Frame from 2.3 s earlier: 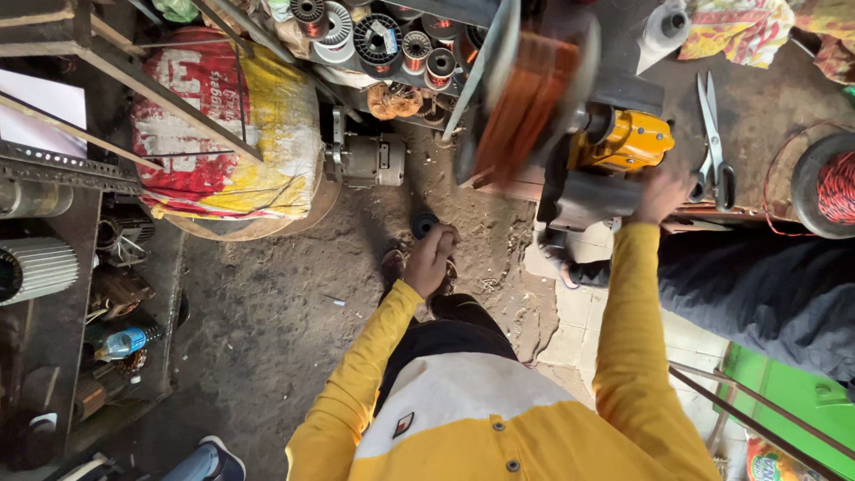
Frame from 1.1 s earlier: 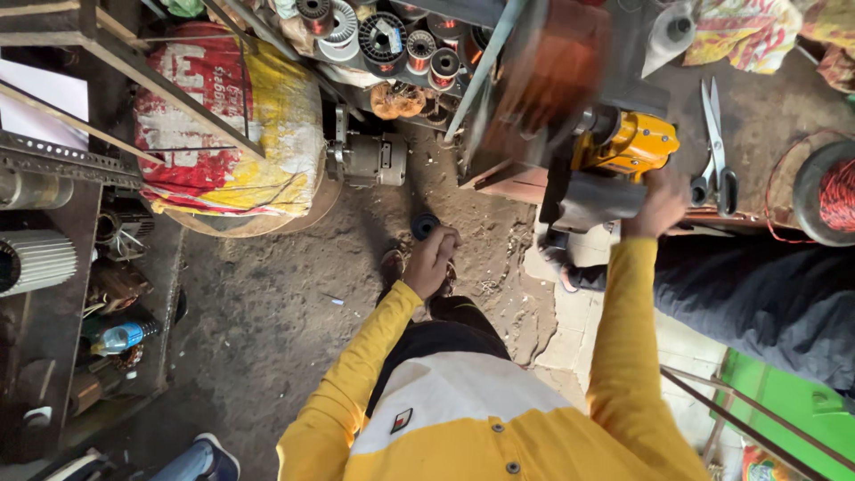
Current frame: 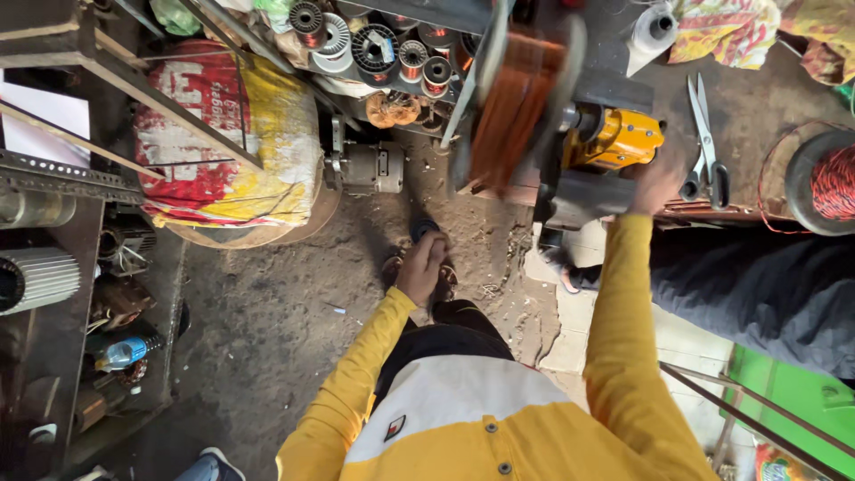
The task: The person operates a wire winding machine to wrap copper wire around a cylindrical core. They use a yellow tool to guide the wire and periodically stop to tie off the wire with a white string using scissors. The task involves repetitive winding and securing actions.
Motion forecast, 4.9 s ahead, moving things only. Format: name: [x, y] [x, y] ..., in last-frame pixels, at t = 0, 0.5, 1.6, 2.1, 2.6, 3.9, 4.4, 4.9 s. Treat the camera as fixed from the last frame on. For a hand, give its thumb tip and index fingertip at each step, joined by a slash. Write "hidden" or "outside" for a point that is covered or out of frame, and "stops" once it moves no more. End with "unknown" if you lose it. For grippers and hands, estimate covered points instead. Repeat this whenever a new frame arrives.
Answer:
winding former with copper coil: [516, 107] [524, 91] [525, 120] [512, 111] stops
yellow crank handle: [657, 158] [679, 186] [674, 194] [660, 120] [649, 201] [677, 187] [661, 121] [635, 206]
right hand: [637, 148]/[647, 142] [740, 171]/[726, 193] [717, 185]/[706, 207] [671, 109]/[671, 111] [666, 199]/[666, 219] [724, 179]/[717, 199] [679, 107]/[676, 114] [646, 200]/[642, 221]

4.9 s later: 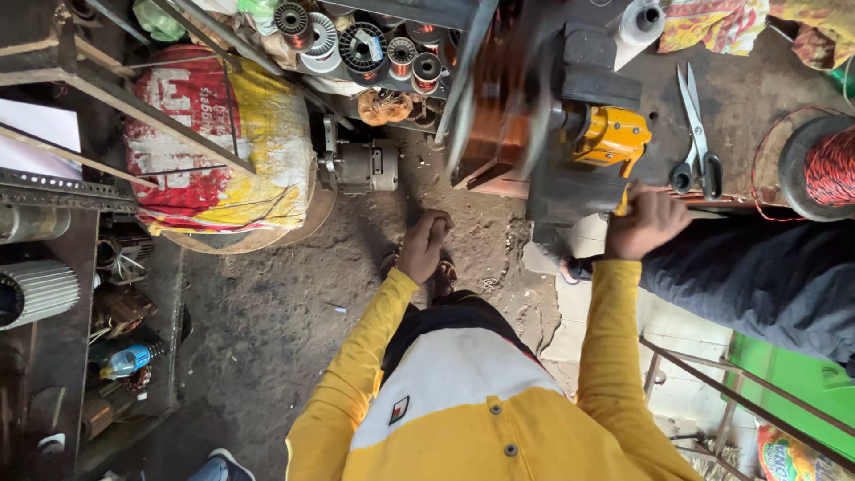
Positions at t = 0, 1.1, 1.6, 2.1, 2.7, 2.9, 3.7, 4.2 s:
winding former with copper coil: [501, 107] [500, 113] [495, 108] [498, 91] [510, 85] [510, 85] [509, 107] [491, 85]
yellow crank handle: [625, 191] [658, 100] hidden hidden [640, 166] stops
left hand: [443, 224]/[447, 222] [444, 206]/[447, 206] [444, 210]/[448, 208] [444, 215]/[449, 216] [434, 241]/[438, 241] [438, 256]/[442, 250] [491, 145]/[491, 114] [461, 111]/[456, 100]
right hand: [637, 185]/[633, 206] [664, 90]/[673, 81] [633, 123]/[636, 118] [619, 152]/[634, 142] [530, 227]/[534, 210] [457, 219]/[461, 185] [456, 234]/[453, 213] [455, 239]/[442, 228]

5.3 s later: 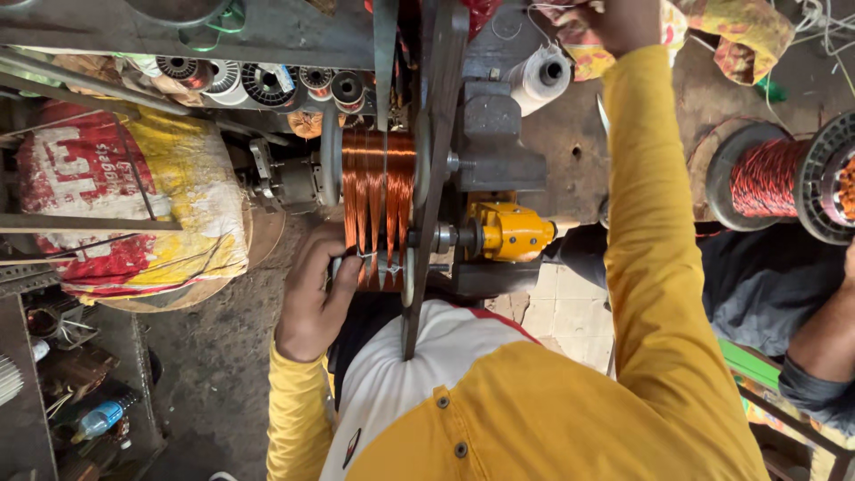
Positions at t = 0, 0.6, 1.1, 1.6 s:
winding former with copper coil: [378, 200] [370, 197] [415, 201] [429, 214]
piece of white string: [550, 8] hidden hidden [379, 299]
left hand: [355, 260]/[350, 250] [352, 262]/[344, 255] [354, 267]/[347, 227] [373, 280]/[357, 237]
right hand: [582, 12]/[591, 0] [835, 37]/[851, 28] [602, 285]/[606, 259] [411, 308]/[405, 285]

